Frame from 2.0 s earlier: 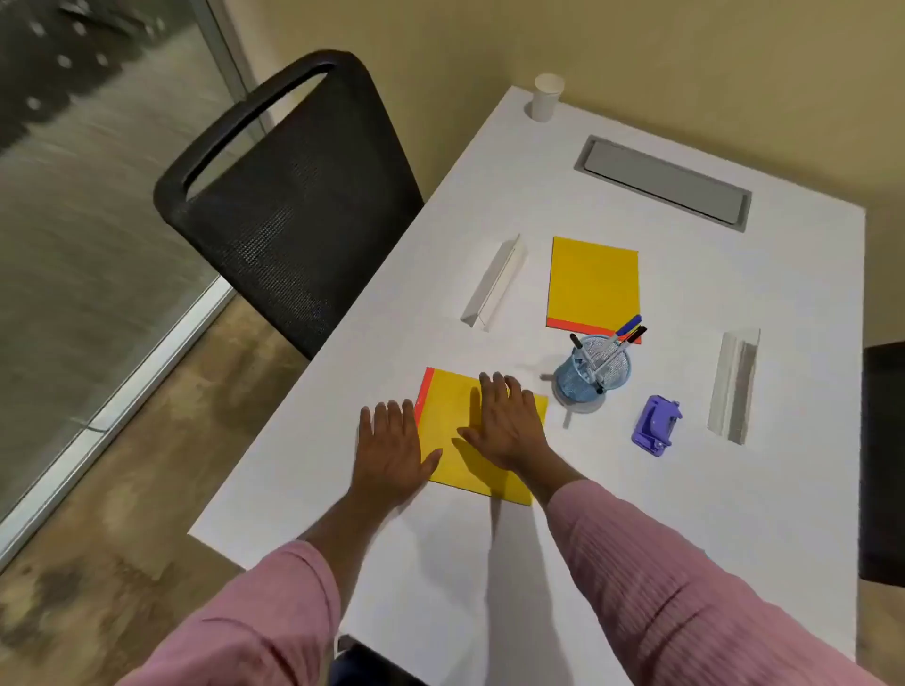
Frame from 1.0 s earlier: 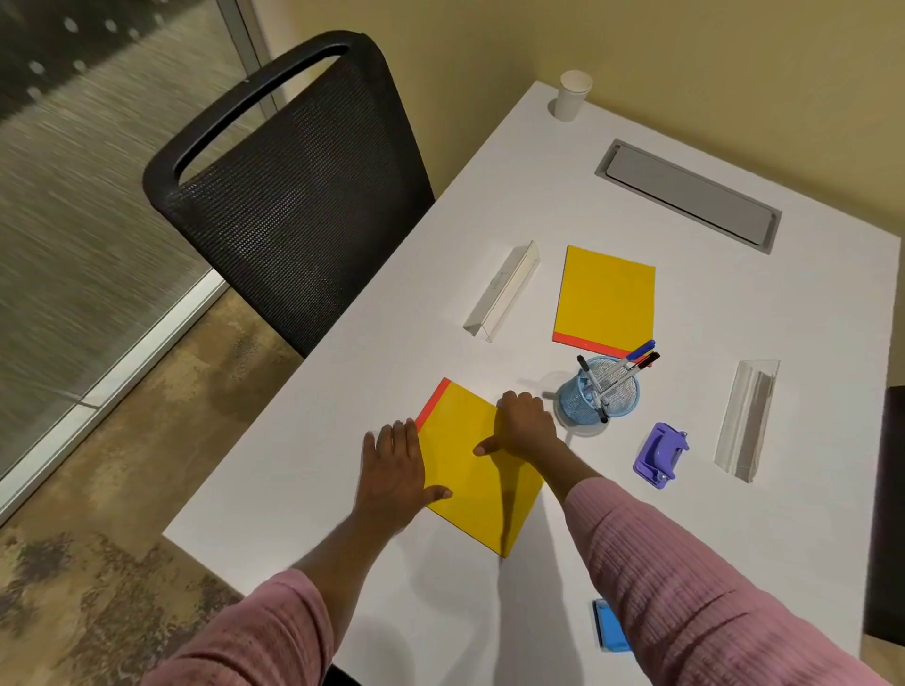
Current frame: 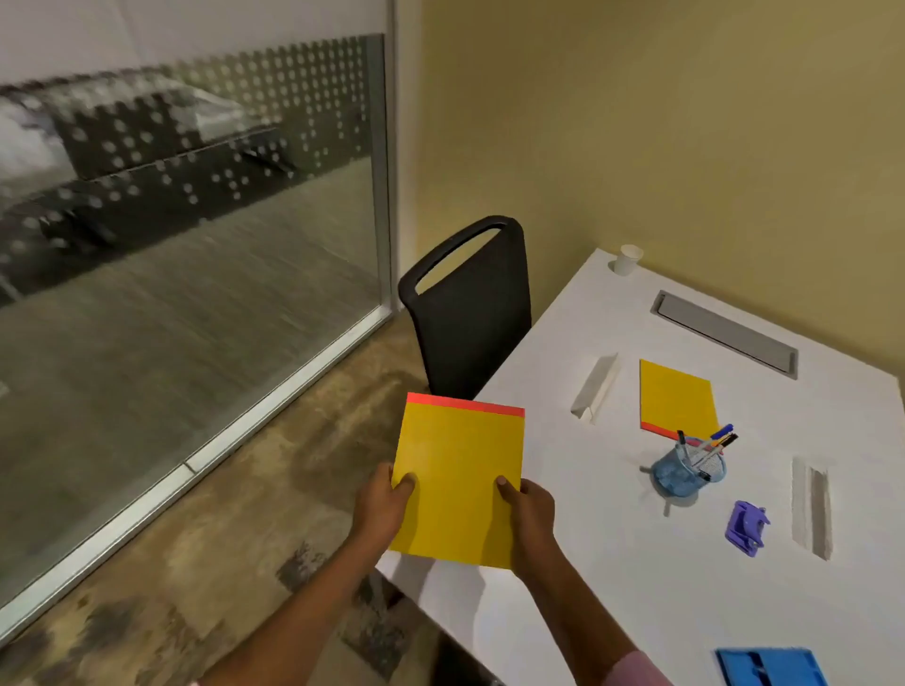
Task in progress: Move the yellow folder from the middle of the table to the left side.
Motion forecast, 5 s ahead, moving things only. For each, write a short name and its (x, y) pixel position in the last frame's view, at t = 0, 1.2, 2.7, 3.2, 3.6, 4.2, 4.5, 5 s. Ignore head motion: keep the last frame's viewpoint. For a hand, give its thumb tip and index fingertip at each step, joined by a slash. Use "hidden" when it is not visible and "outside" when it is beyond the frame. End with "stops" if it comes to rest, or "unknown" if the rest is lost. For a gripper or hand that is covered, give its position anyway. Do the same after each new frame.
yellow folder with red spine: (458, 480) (239, 267) (500, 179) (569, 205) (618, 220) (664, 240) (678, 251) (682, 278)
left hand: (410, 474)/(405, 482) (190, 260)/(192, 252) (484, 158)/(492, 155) (564, 173)/(573, 173) (622, 188)/(632, 193) (671, 213)/(669, 217) (684, 228)/(684, 227) (689, 258)/(691, 262)
right hand: (499, 480)/(493, 488) (267, 270)/(288, 264) (503, 184)/(514, 184) (571, 215)/(583, 221) (614, 228)/(623, 235) (660, 247)/(669, 254) (675, 258)/(685, 265) (677, 282)/(684, 287)

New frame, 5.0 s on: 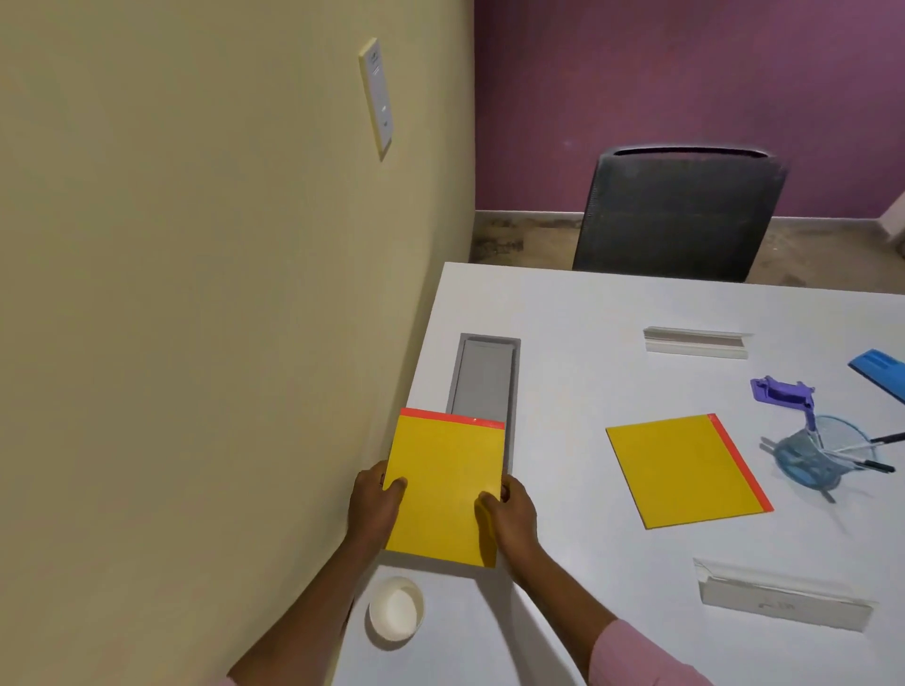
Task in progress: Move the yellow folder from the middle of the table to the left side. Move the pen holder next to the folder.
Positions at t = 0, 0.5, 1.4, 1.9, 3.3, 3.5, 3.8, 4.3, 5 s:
yellow folder with red spine: (445, 487) (437, 503) (435, 484) (435, 484) (435, 484) (435, 484) (435, 484) (435, 484) hidden
yellow folder with red spine: (687, 470) (687, 470) (687, 470) (681, 470) (655, 466) (624, 459) (555, 460) (465, 485) (440, 509)
left hand: (401, 481)/(402, 476) (413, 503)/(379, 483) (563, 462)/(530, 431) (681, 441)/(651, 410) (654, 424)/(615, 416) (611, 418)/(580, 409) (536, 429)/(506, 418) (440, 459)/(409, 463) (417, 493)/(390, 499)
right hand: (485, 497)/(485, 483) (457, 510)/(474, 501) (589, 497)/(612, 496) (726, 478)/(753, 509) (701, 464)/(700, 470) (676, 455)/(681, 460) (603, 451)/(608, 447) (508, 465)/(516, 455) (464, 494)/(478, 490)

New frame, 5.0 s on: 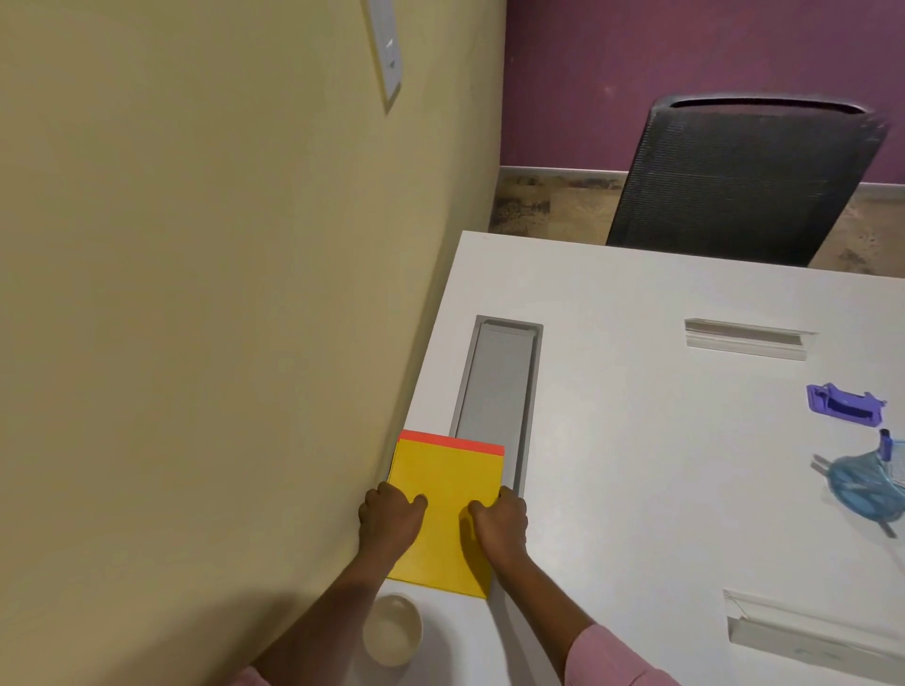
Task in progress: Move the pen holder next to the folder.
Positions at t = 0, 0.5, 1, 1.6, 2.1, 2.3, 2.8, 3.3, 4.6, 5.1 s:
blue mesh pen holder with pens: (873, 482) (873, 482) (873, 482) (873, 482) (873, 482) (873, 482) (880, 478) (870, 474) (512, 389) (457, 397)
left hand: (420, 497)/(390, 500) (417, 504)/(389, 503) (423, 498)/(392, 489) (618, 462)/(577, 429) (834, 483)/(782, 444) (872, 490)/(816, 448) (875, 494)/(831, 444) (854, 498)/(832, 444) (472, 447)/(451, 403) (443, 467)/(412, 431)
right hand: (470, 504)/(487, 497) (468, 507)/(484, 499) (476, 504)/(487, 497) (672, 466)/(682, 475) (883, 509)/(885, 520) outside outside/(889, 506) (901, 497)/(892, 489) (534, 406)/(526, 403) (468, 408)/(463, 407)

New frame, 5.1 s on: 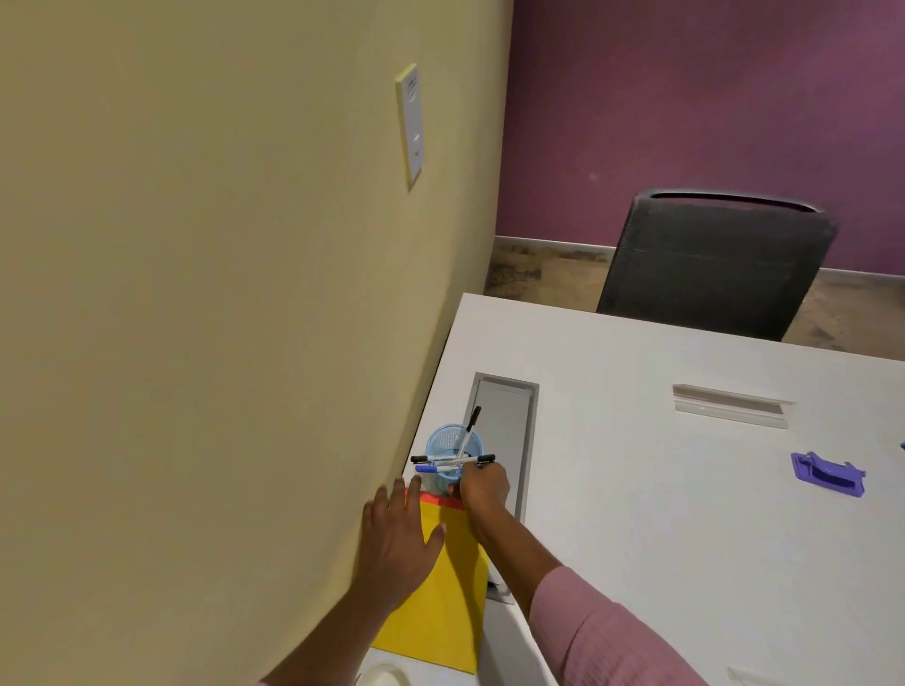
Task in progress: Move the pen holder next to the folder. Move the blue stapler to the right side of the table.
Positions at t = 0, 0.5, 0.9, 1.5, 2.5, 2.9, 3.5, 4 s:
left hand: (442, 522)/(412, 485) (449, 517)/(419, 474) (455, 514)/(425, 470) (542, 535)/(519, 484) outside unknown
right hand: (468, 463)/(463, 462) (460, 459)/(459, 461) (458, 457)/(461, 468) (580, 500)/(589, 491) outside unknown

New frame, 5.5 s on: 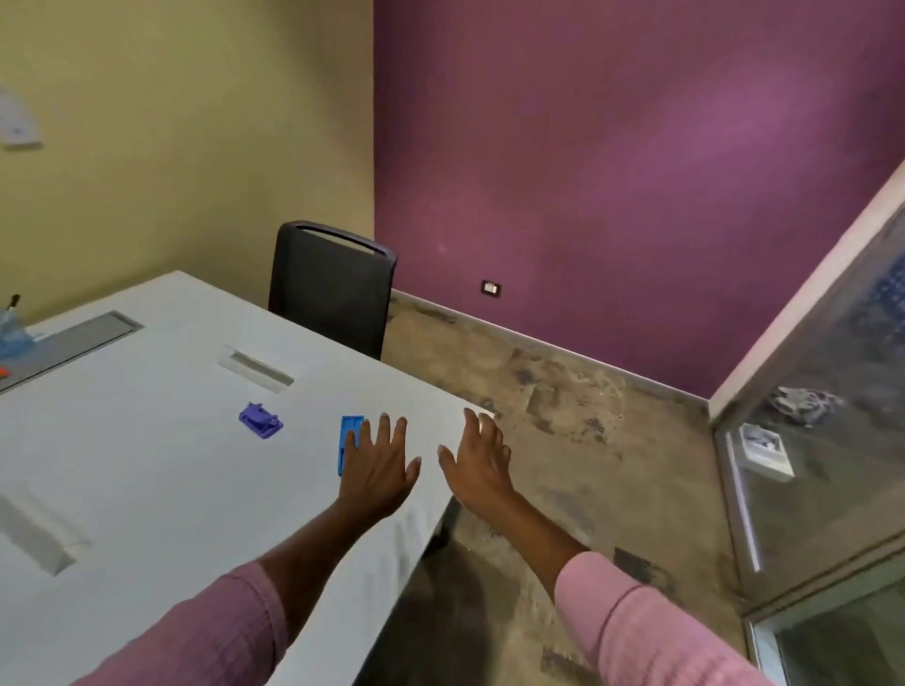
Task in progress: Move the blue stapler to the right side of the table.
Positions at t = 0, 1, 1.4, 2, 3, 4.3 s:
blue stapler: (349, 440) (349, 440) (351, 437) (353, 430) (433, 220) (347, 169)
left hand: (420, 457)/(397, 421) (351, 418)/(312, 411) (365, 436)/(325, 435) (364, 432)/(335, 433) (443, 222)/(410, 214) (355, 169)/(334, 169)
right hand: (440, 444)/(468, 409) (364, 415)/(343, 383) (365, 430)/(332, 416) (360, 423)/(344, 412) (442, 231)/(433, 209) (355, 174)/(344, 159)

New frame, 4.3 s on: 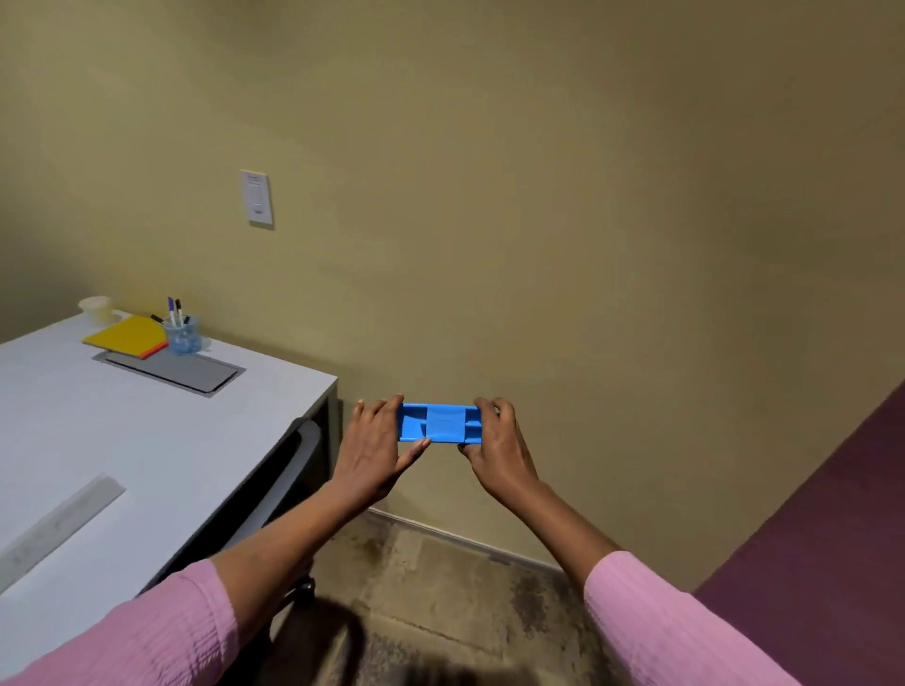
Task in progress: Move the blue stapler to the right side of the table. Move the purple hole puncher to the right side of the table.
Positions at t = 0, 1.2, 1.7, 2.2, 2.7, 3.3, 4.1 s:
blue stapler: (441, 423) (251, 329) (213, 336) (203, 353) (206, 370) stops
left hand: (428, 433)/(397, 402) (243, 321)/(207, 318) (217, 318)/(199, 320) (196, 338)/(190, 341) (206, 355)/(188, 358) (194, 367)/(171, 367) (45, 459)/(2, 464)
right hand: (465, 443)/(479, 402) (277, 323)/(268, 298) (237, 323)/(227, 305) (223, 335)/(213, 323) (219, 349)/(209, 337) (214, 355)/(209, 335) (89, 422)/(74, 408)

